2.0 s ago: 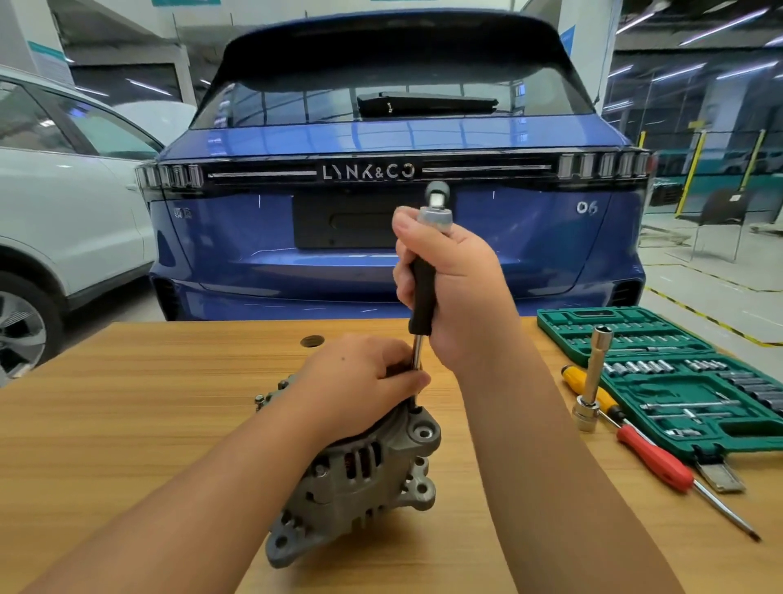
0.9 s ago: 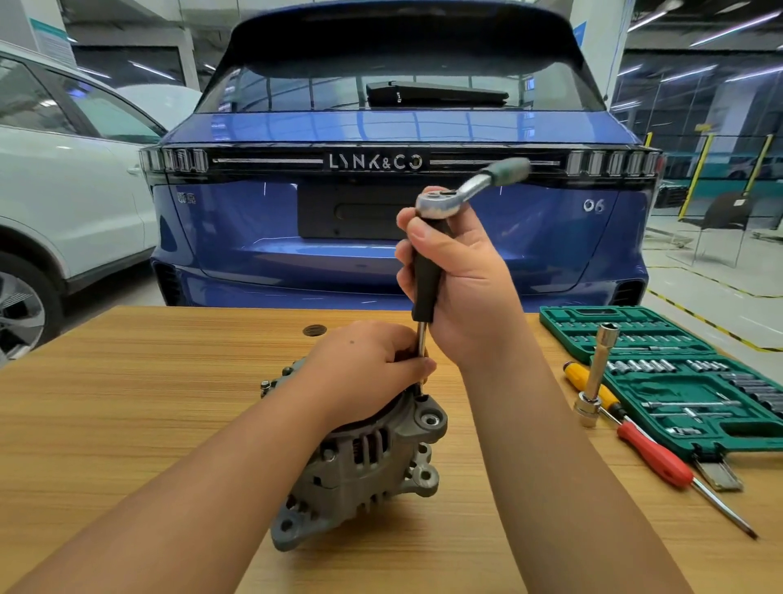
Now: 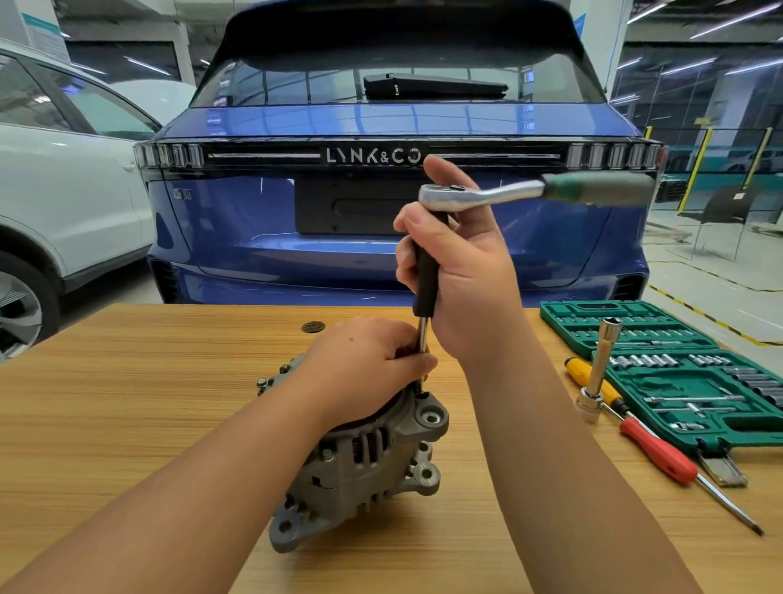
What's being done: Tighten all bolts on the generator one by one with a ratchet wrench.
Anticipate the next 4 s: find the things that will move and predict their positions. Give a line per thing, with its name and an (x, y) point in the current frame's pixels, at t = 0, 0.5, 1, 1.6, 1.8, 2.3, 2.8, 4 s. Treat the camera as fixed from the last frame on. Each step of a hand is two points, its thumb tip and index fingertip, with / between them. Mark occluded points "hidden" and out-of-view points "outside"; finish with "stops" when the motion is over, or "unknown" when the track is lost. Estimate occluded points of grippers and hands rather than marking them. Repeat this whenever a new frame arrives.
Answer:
green-handled ratchet wrench with black extension: (440, 197) (417, 198) (416, 197) (424, 195) (428, 199) (450, 199) (437, 200) (463, 199)
right hand: (409, 213)/(417, 166) (437, 186)/(402, 174) (391, 224)/(386, 224) (398, 235)/(408, 187) (428, 217)/(408, 178) (409, 220)/(409, 184) (454, 186)/(411, 168) (420, 203)/(418, 209)

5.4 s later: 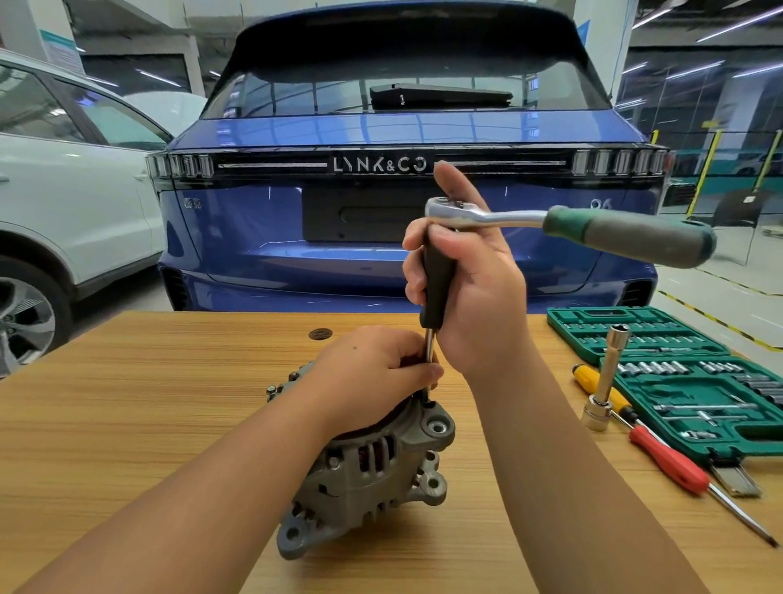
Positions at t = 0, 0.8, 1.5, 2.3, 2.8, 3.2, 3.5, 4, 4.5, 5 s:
green-handled ratchet wrench with black extension: (448, 213) (445, 208) (458, 209) (471, 213) (443, 212) (472, 211) (452, 212) (442, 213) (465, 210) (449, 212)
right hand: (433, 230)/(422, 174) (409, 236)/(422, 188) (417, 215)/(415, 215) (429, 205)/(430, 215) (415, 234)/(427, 174) (431, 201)/(426, 219) (415, 229)/(426, 180) (487, 192)/(414, 189) (430, 218)/(445, 171) (452, 197)/(430, 212)

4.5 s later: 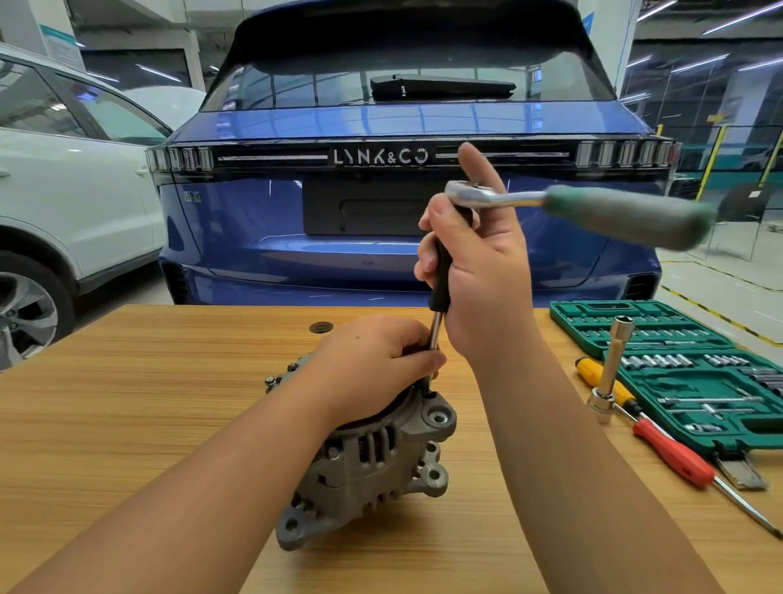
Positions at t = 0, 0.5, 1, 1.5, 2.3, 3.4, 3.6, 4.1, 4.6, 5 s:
green-handled ratchet wrench with black extension: (466, 195) (450, 196) (443, 195) (477, 197) (448, 196) (475, 195) (466, 196) (452, 195) stops
right hand: (431, 204)/(446, 154) (453, 180)/(431, 197) (413, 222)/(424, 167) (436, 185)/(433, 212) (453, 181)/(425, 185) (431, 201)/(424, 190) (428, 210)/(441, 154) (443, 178)/(425, 191) (418, 216)/(429, 162) (473, 181)/(417, 186)

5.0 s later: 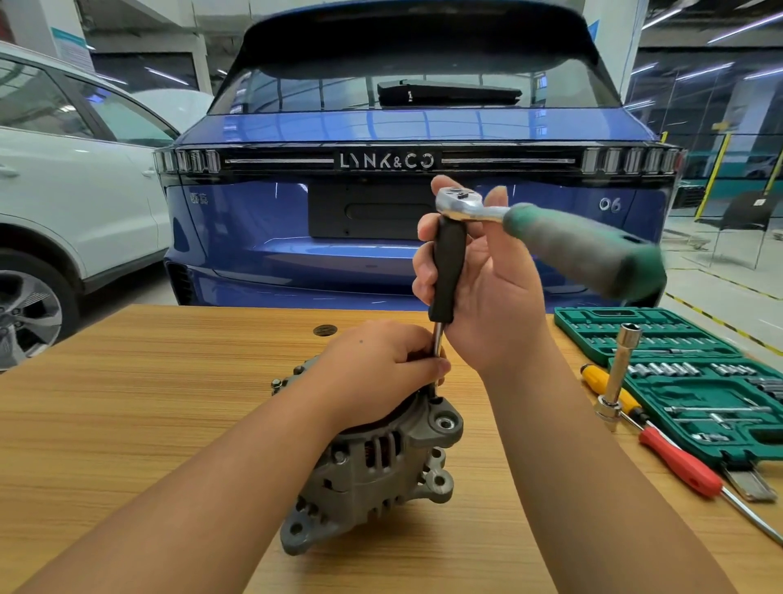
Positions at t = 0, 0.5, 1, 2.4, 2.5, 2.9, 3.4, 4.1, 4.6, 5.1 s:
green-handled ratchet wrench with black extension: (458, 203) (470, 201) (462, 205) (455, 203) (453, 204) (459, 200) (487, 202) (463, 205) (466, 200) (460, 204)
right hand: (483, 188)/(427, 192) (433, 225)/(449, 171) (478, 188)/(432, 198) (423, 227)/(436, 170) (429, 227)/(434, 173) (457, 181)/(436, 199) (446, 216)/(459, 201) (467, 175)/(432, 179) (432, 222)/(445, 187) (533, 170)/(424, 177)

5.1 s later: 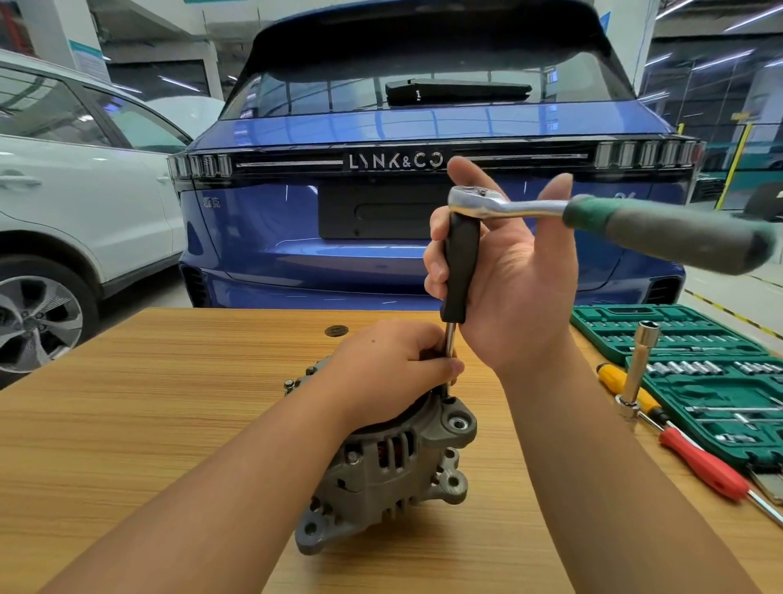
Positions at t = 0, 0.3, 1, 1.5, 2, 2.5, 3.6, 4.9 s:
green-handled ratchet wrench with black extension: (471, 202) (491, 200) (462, 205) (484, 198) (469, 205) (483, 199) (471, 198) (466, 203)
right hand: (546, 165)/(435, 175) (448, 195)/(445, 212) (459, 223)/(433, 167) (441, 210)/(435, 203) (472, 219)/(436, 172) (447, 213)/(432, 201) (437, 217)/(443, 186) (480, 211)/(437, 177)

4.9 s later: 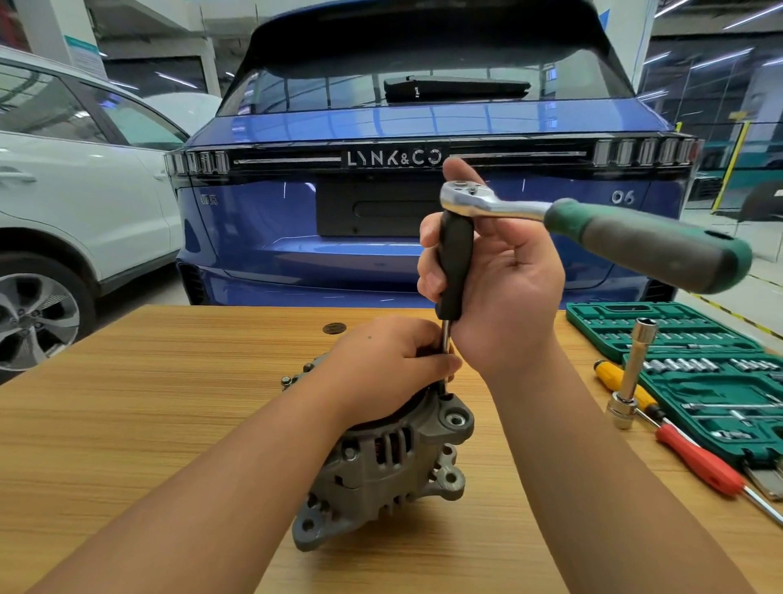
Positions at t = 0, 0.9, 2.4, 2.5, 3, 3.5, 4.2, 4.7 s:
green-handled ratchet wrench with black extension: (464, 198) (465, 198) (480, 194) (470, 195) (467, 195) (469, 195) (485, 194) (464, 200)
right hand: (478, 207)/(434, 172) (477, 201)/(440, 164) (452, 210)/(456, 170) (438, 214)/(447, 164) (472, 184)/(447, 209) (437, 217)/(455, 158) (451, 205)/(458, 163) (504, 189)/(433, 174)

